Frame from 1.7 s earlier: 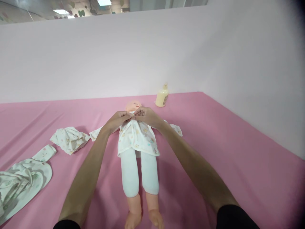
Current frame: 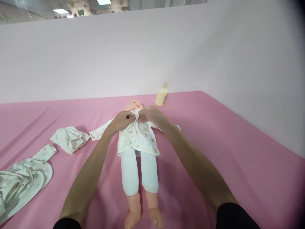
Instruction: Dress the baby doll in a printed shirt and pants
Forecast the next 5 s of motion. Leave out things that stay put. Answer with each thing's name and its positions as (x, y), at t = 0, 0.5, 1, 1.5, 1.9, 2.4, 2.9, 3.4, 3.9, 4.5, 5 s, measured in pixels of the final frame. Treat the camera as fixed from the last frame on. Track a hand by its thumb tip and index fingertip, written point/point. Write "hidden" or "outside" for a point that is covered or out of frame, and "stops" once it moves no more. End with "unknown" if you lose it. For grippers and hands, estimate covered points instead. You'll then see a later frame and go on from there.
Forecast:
left hand: (137, 119)/(136, 122) (137, 119)/(137, 122) (135, 118)/(134, 125) (136, 118)/(135, 124) (135, 117)/(135, 123) (136, 117)/(138, 121) (136, 115)/(137, 117) (134, 112)/(134, 112) stops
right hand: (137, 114)/(140, 116) (137, 115)/(139, 117) (140, 117)/(139, 115) (140, 116)/(140, 115) (141, 114)/(140, 115) (140, 115)/(140, 115) (138, 116)/(137, 115) (134, 110)/(132, 113) (135, 113)/(130, 113) (137, 113)/(134, 118) (135, 113)/(130, 113)

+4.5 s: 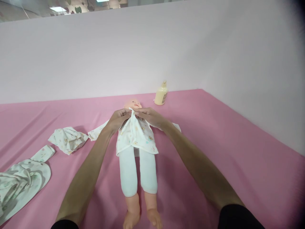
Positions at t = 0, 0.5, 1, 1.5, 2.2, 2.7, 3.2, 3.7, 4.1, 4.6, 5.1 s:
left hand: (134, 114)/(135, 113) (132, 114)/(134, 113) (133, 113)/(134, 115) (132, 112)/(131, 117) (130, 115)/(129, 120) (129, 117)/(126, 121) (129, 116)/(128, 120) (132, 117)/(132, 120) (131, 117)/(131, 118) (136, 117)/(135, 120) (135, 117)/(135, 120)
right hand: (135, 113)/(132, 118) (133, 112)/(128, 113) (132, 113)/(130, 115) (133, 114)/(138, 116) (134, 115)/(135, 117) (132, 116)/(133, 117) (134, 115)/(134, 116) (134, 115)/(135, 116) (134, 115)/(134, 113) (134, 113)/(136, 116) (136, 114)/(137, 112)

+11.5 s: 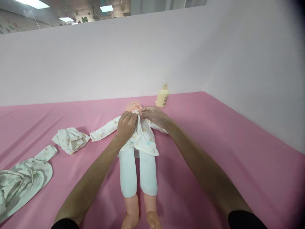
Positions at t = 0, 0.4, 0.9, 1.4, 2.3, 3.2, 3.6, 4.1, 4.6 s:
left hand: (135, 118)/(137, 120) (135, 116)/(136, 120) (136, 117)/(138, 119) (135, 117)/(133, 122) (133, 113)/(134, 116) (133, 130)/(125, 128) (132, 129)/(127, 130) (132, 128)/(131, 124) (132, 128)/(126, 128)
right hand: (139, 115)/(138, 115) (140, 116)/(139, 115) (139, 116)/(139, 115) (136, 117)/(137, 116) (136, 114)/(136, 114) (139, 130)/(142, 130) (132, 127)/(142, 127) (134, 124)/(139, 126) (136, 122)/(141, 123)

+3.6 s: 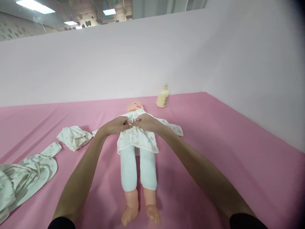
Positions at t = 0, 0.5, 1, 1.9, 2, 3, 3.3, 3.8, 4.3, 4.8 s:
left hand: (133, 127)/(128, 128) (132, 126)/(132, 122) (133, 126)/(127, 126) (133, 122)/(134, 125) (133, 123)/(135, 124) (132, 125)/(132, 130) (133, 125)/(133, 126) (133, 124)/(133, 125) (131, 121)/(132, 124) (132, 122)/(133, 124)
right hand: (132, 125)/(142, 125) (135, 122)/(139, 124) (137, 121)/(141, 122) (137, 120)/(140, 122) (137, 120)/(139, 122) (133, 125)/(137, 126) (133, 127)/(137, 126) (135, 123)/(139, 123) (138, 125)/(136, 120) (137, 123)/(134, 122)

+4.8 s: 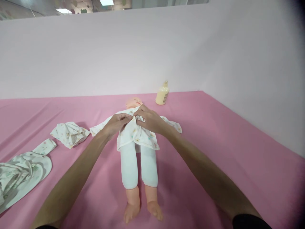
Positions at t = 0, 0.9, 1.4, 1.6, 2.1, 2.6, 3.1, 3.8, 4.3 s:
left hand: (133, 118)/(134, 120) (136, 120)/(127, 124) (137, 122)/(132, 128) (137, 122)/(133, 129) (138, 124)/(137, 127) (138, 125)/(137, 126) (136, 122)/(135, 128) (134, 119)/(133, 126) (134, 122)/(132, 128)
right hand: (138, 119)/(134, 118) (139, 117)/(140, 119) (139, 120)/(146, 124) (139, 118)/(144, 121) (139, 118)/(144, 120) (137, 118)/(144, 120) (140, 117)/(142, 120) (137, 117)/(137, 119) (137, 117)/(135, 120)

